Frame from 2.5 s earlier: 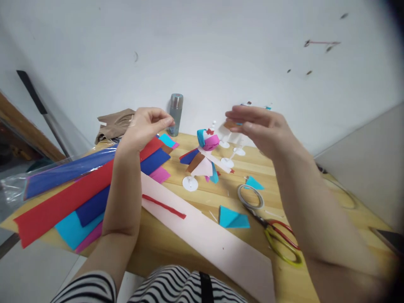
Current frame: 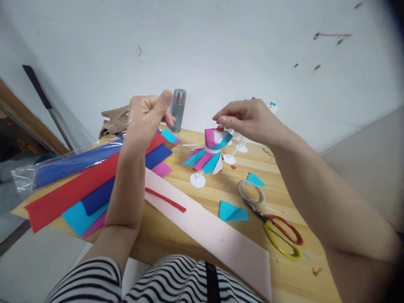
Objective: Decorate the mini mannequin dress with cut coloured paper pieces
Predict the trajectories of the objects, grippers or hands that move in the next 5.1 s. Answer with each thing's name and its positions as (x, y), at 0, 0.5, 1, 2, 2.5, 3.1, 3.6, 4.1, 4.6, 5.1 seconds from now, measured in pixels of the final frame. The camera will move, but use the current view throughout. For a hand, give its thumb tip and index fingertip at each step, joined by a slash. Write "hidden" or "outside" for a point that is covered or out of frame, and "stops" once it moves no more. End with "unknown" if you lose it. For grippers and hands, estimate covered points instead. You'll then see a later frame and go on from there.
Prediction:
long red paper sheet: (98, 175) (98, 175) (98, 175) (109, 169) hidden (214, 220) (210, 233) (220, 238) (218, 232) (202, 228)
left hand: (173, 88)/(169, 124) (178, 109)/(178, 118) (142, 138)/(139, 137) (153, 139)/(151, 141) (147, 94)/(155, 98) (230, 227)/(225, 223) (180, 239)/(201, 224) (170, 227)/(174, 231) (173, 199)/(181, 205) (197, 210)/(197, 209)
right hand: (213, 121)/(215, 126) (215, 124)/(214, 123) (260, 153)/(255, 146) (259, 187)/(254, 181) (288, 169)/(265, 161) (250, 220)/(230, 202) (243, 221)/(231, 213) (246, 220)/(237, 214) (272, 231)/(249, 224) (231, 222)/(227, 222)

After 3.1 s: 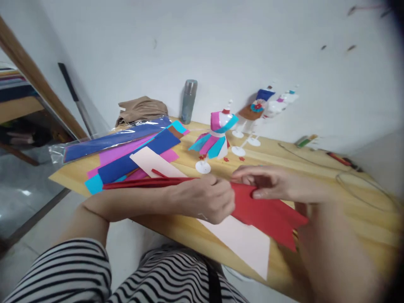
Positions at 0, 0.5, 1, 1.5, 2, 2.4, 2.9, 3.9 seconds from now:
long red paper sheet: (211, 189) (208, 206) (216, 208) (214, 200) (201, 201) (200, 204) (199, 207) (193, 203)
scissors with red and yellow handles: (272, 210) (272, 210) (272, 210) (272, 210) (272, 210) (272, 210) (272, 210) (297, 222)
left hand: (226, 198)/(223, 198) (181, 212)/(202, 202) (173, 201)/(176, 206) (176, 176)/(184, 183) (199, 190)/(200, 190) (217, 202)/(218, 198) (224, 199)/(224, 199) (220, 190)/(219, 190)
right hand: (248, 196)/(230, 180) (244, 202)/(233, 195) (245, 198)/(238, 194) (271, 209)/(249, 205) (232, 204)/(228, 204) (233, 199)/(227, 200) (239, 200)/(230, 197) (296, 227)/(296, 217)

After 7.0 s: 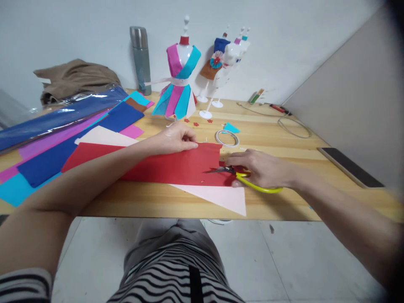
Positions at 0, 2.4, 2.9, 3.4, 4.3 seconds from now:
scissors with red and yellow handles: hidden hidden (221, 170) (216, 171) (208, 174)
left hand: (195, 146)/(191, 150) (196, 148)/(191, 151) (186, 150)/(183, 149) (187, 148)/(184, 149) (185, 146)/(183, 149)

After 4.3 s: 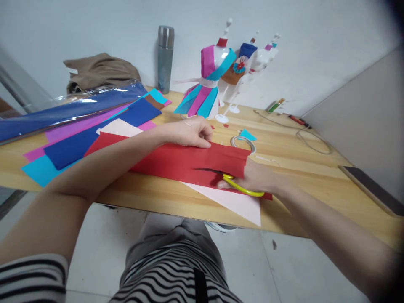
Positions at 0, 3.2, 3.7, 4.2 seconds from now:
scissors with red and yellow handles: (226, 177) hidden hidden (220, 150)
left hand: (206, 147)/(203, 149) (186, 153)/(187, 156) (190, 153)/(190, 156) (194, 156)/(193, 159)

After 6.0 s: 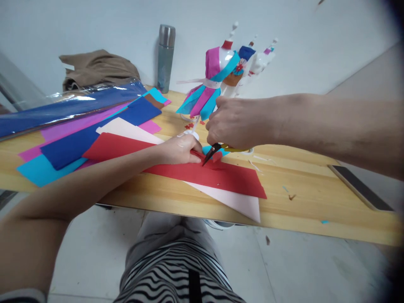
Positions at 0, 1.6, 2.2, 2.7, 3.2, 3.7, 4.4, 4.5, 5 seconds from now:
long red paper sheet: hidden (177, 170) (185, 166) stops
scissors with red and yellow handles: (221, 146) (243, 135) (258, 169) stops
small red paper square: hidden hidden (214, 145) (243, 152) (267, 98) (261, 100) (259, 110) (260, 110) (250, 122)
right hand: (229, 134)/(228, 142) (236, 135)/(235, 139) (258, 173)/(248, 173) (257, 140)/(255, 146) (281, 84)/(280, 92) (277, 91)/(276, 96) (275, 103)/(274, 100) (275, 104)/(275, 100) (266, 110)/(261, 109)

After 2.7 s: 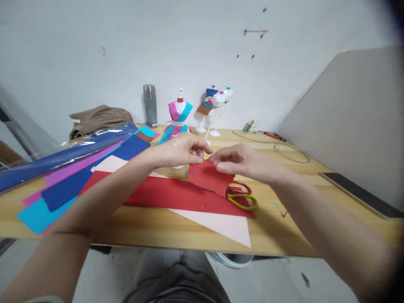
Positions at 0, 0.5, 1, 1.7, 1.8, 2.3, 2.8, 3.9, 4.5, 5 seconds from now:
small red paper square: (208, 177) (209, 136) (208, 136) (207, 144) (208, 144) (204, 153) (204, 154) (206, 157) (209, 164) (210, 162)
left hand: (202, 162)/(211, 159) (216, 136)/(210, 132) (209, 132)/(206, 132) (199, 137)/(203, 134) (199, 134)/(201, 132) (211, 143)/(197, 152) (207, 143)/(194, 155) (204, 157)/(197, 158) (210, 157)/(204, 159) (210, 156)/(202, 160)
right hand: (213, 166)/(218, 171) (211, 128)/(219, 130) (213, 131)/(220, 132) (216, 138)/(216, 136) (217, 139)/(217, 136) (211, 144)/(210, 142) (202, 141)/(209, 149) (201, 146)/(211, 151) (203, 151)/(215, 155) (204, 149)/(212, 152)

